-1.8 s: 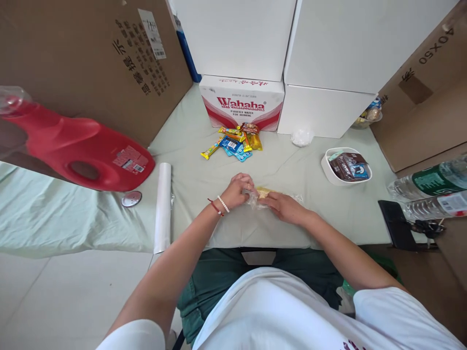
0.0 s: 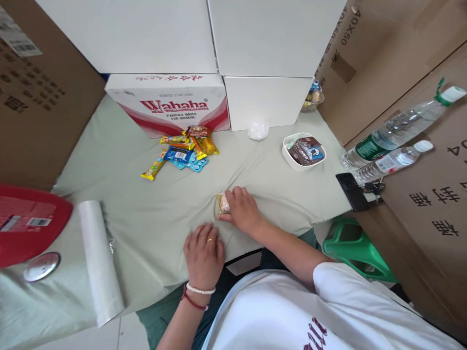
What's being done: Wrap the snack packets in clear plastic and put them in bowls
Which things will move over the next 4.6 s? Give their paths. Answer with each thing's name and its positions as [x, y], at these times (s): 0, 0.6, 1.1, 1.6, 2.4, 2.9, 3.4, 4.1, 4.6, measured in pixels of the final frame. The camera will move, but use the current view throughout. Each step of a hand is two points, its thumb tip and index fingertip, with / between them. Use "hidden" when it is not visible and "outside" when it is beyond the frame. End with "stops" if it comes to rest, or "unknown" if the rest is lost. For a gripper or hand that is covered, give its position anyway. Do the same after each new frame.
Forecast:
yellow snack packet wrapped in clear plastic: [223, 204] [310, 133] hidden hidden [292, 146] stops
sheet of clear plastic wrap: [258, 129] [258, 129] [258, 129] [258, 129] [258, 129] [255, 126] [242, 216] [240, 222] [234, 225]
left hand: [219, 238]/[222, 226] [215, 239]/[216, 228] [214, 240]/[217, 228] [214, 241]/[217, 229] [213, 241]/[216, 231] [213, 242]/[216, 230] [251, 221]/[237, 212] [225, 223]/[215, 222] [231, 219]/[223, 223]
right hand: [217, 211]/[225, 198] [313, 132]/[318, 123] unknown

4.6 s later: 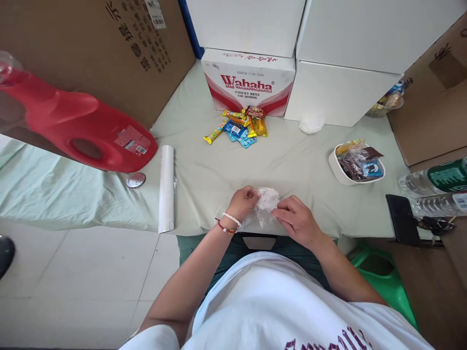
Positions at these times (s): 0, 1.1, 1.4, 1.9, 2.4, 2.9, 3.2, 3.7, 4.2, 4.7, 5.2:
sheet of clear plastic wrap: [266, 201] [264, 205] [260, 200] [260, 196] [262, 193] [267, 199] [264, 197] [260, 190] [270, 188] [272, 186] [267, 186]
left hand: [265, 195]/[256, 196] [256, 196]/[254, 199] [252, 192]/[249, 203] [239, 186]/[240, 196] [234, 187]/[232, 190] [241, 190]/[245, 184] [242, 186]/[240, 178] [253, 188]/[241, 173] [254, 188]/[241, 173] [251, 186]/[249, 170] [250, 187]/[249, 171]
right hand: [280, 215]/[268, 217] [272, 181]/[271, 186] [280, 170]/[284, 175] [272, 186]/[274, 189] [283, 183]/[282, 187] [283, 186]/[282, 190] [285, 188]/[284, 192] [269, 179]/[269, 180] [306, 167]/[304, 167] [258, 195]/[255, 180] [278, 157]/[277, 160]

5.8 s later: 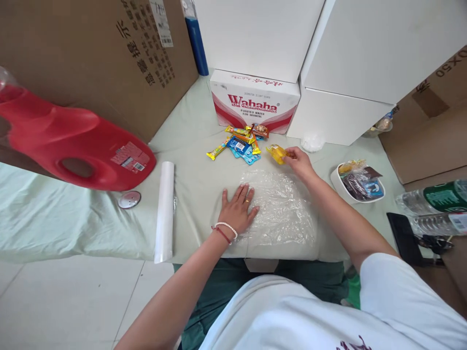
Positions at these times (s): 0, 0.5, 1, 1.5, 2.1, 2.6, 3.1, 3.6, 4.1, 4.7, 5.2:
sheet of clear plastic wrap: [277, 209] [277, 209] [277, 209] [277, 211] [275, 194] [276, 198] [276, 204] [285, 202] [283, 204] [264, 197] [300, 195]
golden yellow snack packet: [277, 154] [270, 197] [267, 202] [273, 203] [273, 203] [274, 202] [270, 201] [276, 200] [275, 201] [259, 197] [292, 195]
left hand: [257, 206]/[255, 189] [257, 206]/[255, 189] [257, 206]/[254, 187] [234, 238]/[250, 216] [230, 190]/[226, 185] [270, 216]/[279, 204] [239, 202]/[241, 200] [270, 201]/[271, 196] [275, 218]/[280, 204] [261, 228]/[267, 218] [243, 231]/[245, 220]
right hand: [280, 156]/[283, 153] [278, 207]/[267, 195] [275, 211]/[265, 202] [306, 240]/[298, 234] [301, 183]/[297, 176] [276, 183]/[272, 182] [275, 213]/[259, 209] [273, 215]/[263, 213] [297, 210]/[297, 204] [254, 199]/[259, 194] [298, 199]/[292, 191]

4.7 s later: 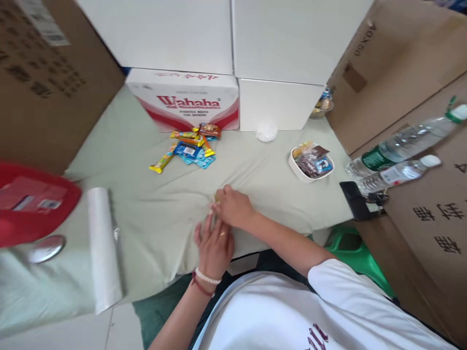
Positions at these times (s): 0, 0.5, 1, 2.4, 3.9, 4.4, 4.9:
sheet of clear plastic wrap: [218, 201] [247, 191] [320, 158] hidden [317, 159] stops
golden yellow snack packet: [218, 201] [247, 191] [320, 158] hidden [317, 159] stops
sheet of clear plastic wrap: [266, 131] [266, 131] [266, 131] [261, 129] [249, 210] [262, 209] [267, 205]
left hand: [228, 232]/[232, 220] [210, 240]/[209, 229] [209, 241]/[210, 229] [209, 243]/[210, 231] [212, 224]/[210, 226] [250, 218]/[242, 206] [254, 223]/[249, 214]
right hand: [214, 204]/[220, 197] [255, 194]/[249, 187] [320, 147]/[314, 144] [271, 121]/[271, 122] [280, 193]/[282, 191] [282, 197]/[281, 197] [279, 186]/[279, 187]

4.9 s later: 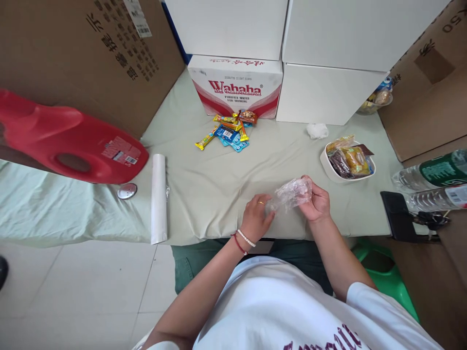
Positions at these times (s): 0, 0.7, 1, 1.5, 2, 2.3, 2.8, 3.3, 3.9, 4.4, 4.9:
sheet of clear plastic wrap: [290, 195] [267, 194] [258, 190] [262, 187] [260, 188] [264, 192] [266, 194] [260, 191] stops
red-brown snack packet: [248, 117] [248, 117] [248, 117] [248, 117] [248, 117] [248, 117] [248, 117] [248, 117] [245, 116] [257, 184] [255, 188]
left hand: [274, 210]/[271, 201] [252, 201]/[249, 206] [228, 197]/[222, 200] [244, 208]/[249, 208] [245, 199]/[244, 193] [247, 204]/[241, 188] [245, 196]/[235, 182] [241, 200]/[234, 181] stops
right hand: [306, 179]/[306, 181] [271, 195]/[273, 195] [277, 194]/[279, 196] [275, 197]/[276, 198] [282, 196]/[282, 196] [298, 198]/[300, 200] [315, 209]/[315, 211] [275, 181]/[272, 172] [252, 121]/[249, 112] [258, 174]/[258, 178] [229, 143]/[230, 140]

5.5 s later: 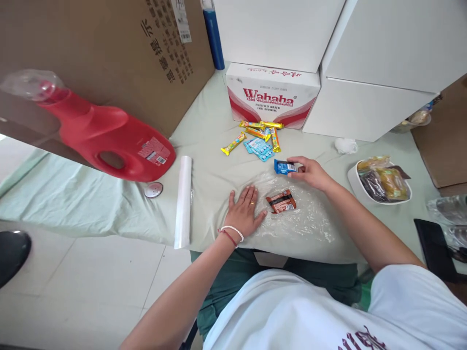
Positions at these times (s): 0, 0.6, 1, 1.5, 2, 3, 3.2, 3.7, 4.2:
sheet of clear plastic wrap: [289, 210] [289, 210] [289, 210] [289, 210] [289, 210] [278, 210] [282, 210] [282, 212] [284, 204]
dark blue snack packet: [287, 167] [276, 204] [289, 199] [277, 203] [288, 205] stops
left hand: [265, 212]/[259, 190] [267, 217]/[257, 191] [268, 219]/[256, 193] [268, 218]/[257, 193] [259, 210]/[257, 193] [245, 222]/[256, 203] [263, 237]/[279, 228] [255, 227]/[267, 212] [261, 210]/[262, 212]
right hand: [286, 175]/[284, 161] [284, 212]/[273, 196] [293, 208]/[285, 191] [283, 211]/[276, 195] [300, 222]/[294, 202] [301, 192]/[295, 194] [304, 193]/[297, 195] [309, 199]/[302, 201] [305, 195]/[303, 200]

